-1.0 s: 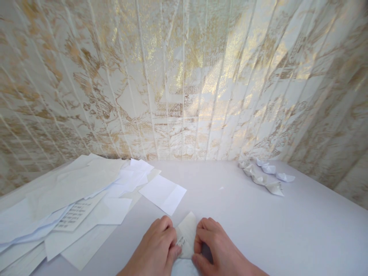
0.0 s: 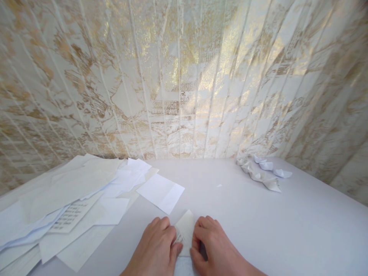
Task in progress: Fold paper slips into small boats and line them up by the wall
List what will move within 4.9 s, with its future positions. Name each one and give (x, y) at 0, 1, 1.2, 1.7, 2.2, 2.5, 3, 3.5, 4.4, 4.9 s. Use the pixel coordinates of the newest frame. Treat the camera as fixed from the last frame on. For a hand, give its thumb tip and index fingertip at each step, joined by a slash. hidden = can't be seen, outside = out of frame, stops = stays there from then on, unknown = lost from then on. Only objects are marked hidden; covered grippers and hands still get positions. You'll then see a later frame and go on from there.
folded off-white paper slip with writing: (185, 232) (183, 231) (183, 230) (182, 232) (182, 232) (181, 234) (183, 233) (184, 231) (181, 239) (184, 249)
left hand: (175, 241)/(174, 253) (176, 241)/(174, 252) (176, 241)/(172, 253) (178, 243)/(168, 253) (172, 246)/(167, 242) (161, 252)/(165, 243) (171, 244)/(174, 231) (177, 243)/(174, 236) (190, 248)/(185, 250) (179, 271)/(181, 268)
right hand: (198, 248)/(195, 254) (192, 248)/(191, 250) (192, 247)/(191, 250) (192, 244)/(193, 250) (192, 245)/(195, 251) (193, 247)/(196, 253) (195, 254)/(201, 250) (192, 248)/(193, 251) (193, 251)/(205, 253) (185, 241)/(202, 250)

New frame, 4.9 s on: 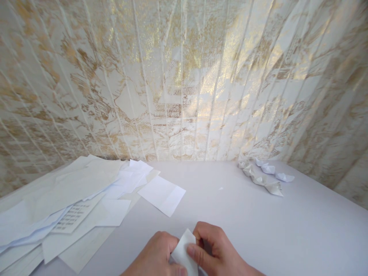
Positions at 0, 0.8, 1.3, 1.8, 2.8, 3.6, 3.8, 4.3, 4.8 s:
folded off-white paper slip with writing: (185, 253) (181, 235) (185, 226) (184, 241) (189, 259) (184, 249) (182, 252) (180, 251) (181, 253)
left hand: (180, 275)/(182, 272) (191, 257)/(189, 242) (189, 248)/(185, 242) (177, 229)/(179, 240) (184, 251)/(191, 251) (173, 256)/(176, 270) (161, 266)/outside (157, 266)/(158, 275) outside/(173, 271)
right hand: (186, 245)/(203, 254) (189, 238)/(201, 258) (195, 228)/(200, 247) (193, 239)/(195, 259) (190, 236)/(206, 246) (194, 253)/(199, 268) (200, 257)/(198, 269) (202, 260)/(201, 263) (193, 266)/(188, 266)

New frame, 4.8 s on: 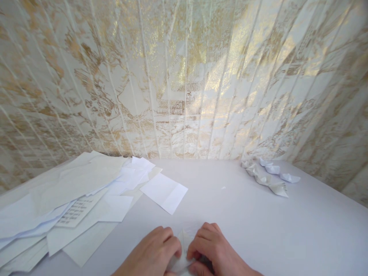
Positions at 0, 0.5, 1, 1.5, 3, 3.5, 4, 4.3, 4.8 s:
folded off-white paper slip with writing: (183, 251) (185, 247) (181, 247) (177, 251) (178, 253) (188, 247) (188, 248) (188, 248) (186, 234)
left hand: (160, 275)/(175, 269) (173, 252)/(173, 263) (169, 252)/(166, 261) (149, 256)/(150, 259) (159, 256)/(161, 265) unknown
right hand: (195, 265)/(190, 264) (199, 252)/(198, 256) (197, 249)/(200, 253) (196, 249)/(199, 253) (198, 251)/(198, 253) (199, 251)/(201, 248) (208, 254)/(203, 248) (200, 259)/(197, 246) (198, 266)/(192, 232)

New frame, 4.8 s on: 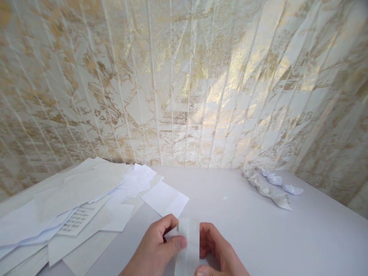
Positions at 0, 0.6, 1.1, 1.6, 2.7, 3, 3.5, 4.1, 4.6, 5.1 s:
folded off-white paper slip with writing: (188, 247) (190, 243) (189, 250) (188, 246) (191, 247) (191, 246) (192, 245) (195, 245) (187, 247) (185, 246)
left hand: (186, 240)/(181, 240) (187, 243)/(182, 245) (182, 254)/(182, 262) (173, 252)/(173, 264) (170, 258)/(197, 241) (184, 252)/(194, 247) (189, 248)/(190, 248) (183, 247)/(187, 242) (177, 251)/(186, 242) (161, 256)/(176, 239)
right hand: outside/(194, 245) (202, 250)/(199, 257) (202, 252)/(200, 267) (205, 257)/(206, 263) (203, 245)/(204, 256) unknown

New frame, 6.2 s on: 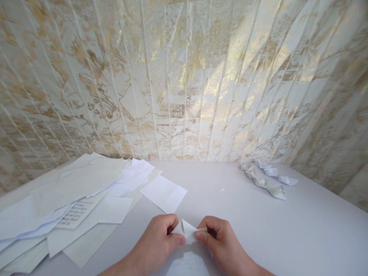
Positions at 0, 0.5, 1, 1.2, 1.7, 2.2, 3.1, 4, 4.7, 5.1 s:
folded off-white paper slip with writing: (187, 232) (188, 233) (187, 239) (187, 241) (189, 229) (183, 204) (185, 210) (186, 206) (185, 203) (185, 202)
left hand: (183, 237)/(175, 239) (179, 244)/(190, 206) (199, 259)/(193, 232) (200, 262)/(195, 237) (199, 253)/(201, 226) (193, 214)/(198, 196) (193, 221)/(194, 199) (191, 200)/(182, 209) (187, 196)/(181, 205) (188, 198)/(181, 206)
right hand: (197, 233)/(201, 243) (193, 227)/(200, 242) (192, 245)/(194, 233) (196, 255)/(194, 241) (193, 239)/(194, 234) (184, 201)/(185, 197) (187, 206)/(187, 201) (186, 202)/(187, 199) (193, 197)/(198, 185) (194, 198)/(191, 199)

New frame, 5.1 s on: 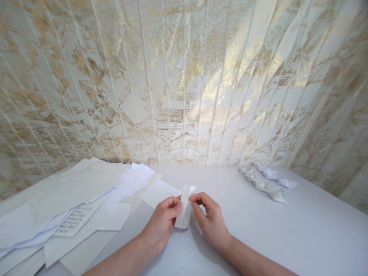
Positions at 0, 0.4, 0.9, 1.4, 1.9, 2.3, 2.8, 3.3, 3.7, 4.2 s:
folded off-white paper slip with writing: (185, 208) (184, 208) (182, 208) (184, 209) (184, 203) (187, 200) (189, 203) (187, 210) (185, 205) (187, 209)
left hand: (187, 204)/(181, 212) (187, 203)/(179, 212) (186, 202)/(179, 211) (189, 205)/(181, 213) (184, 199)/(179, 210) (188, 209)/(182, 195) (185, 208)/(195, 202) (187, 209)/(193, 206) (190, 204)/(187, 202) (187, 209)/(189, 207)
right hand: (193, 203)/(190, 204) (189, 207)/(189, 207) (190, 216)/(186, 204) (188, 214)/(185, 204) (191, 207)/(187, 203) (190, 203)/(188, 208) (189, 206)/(184, 207) (189, 205)/(185, 212) (189, 209)/(189, 211) (191, 209)/(192, 208)

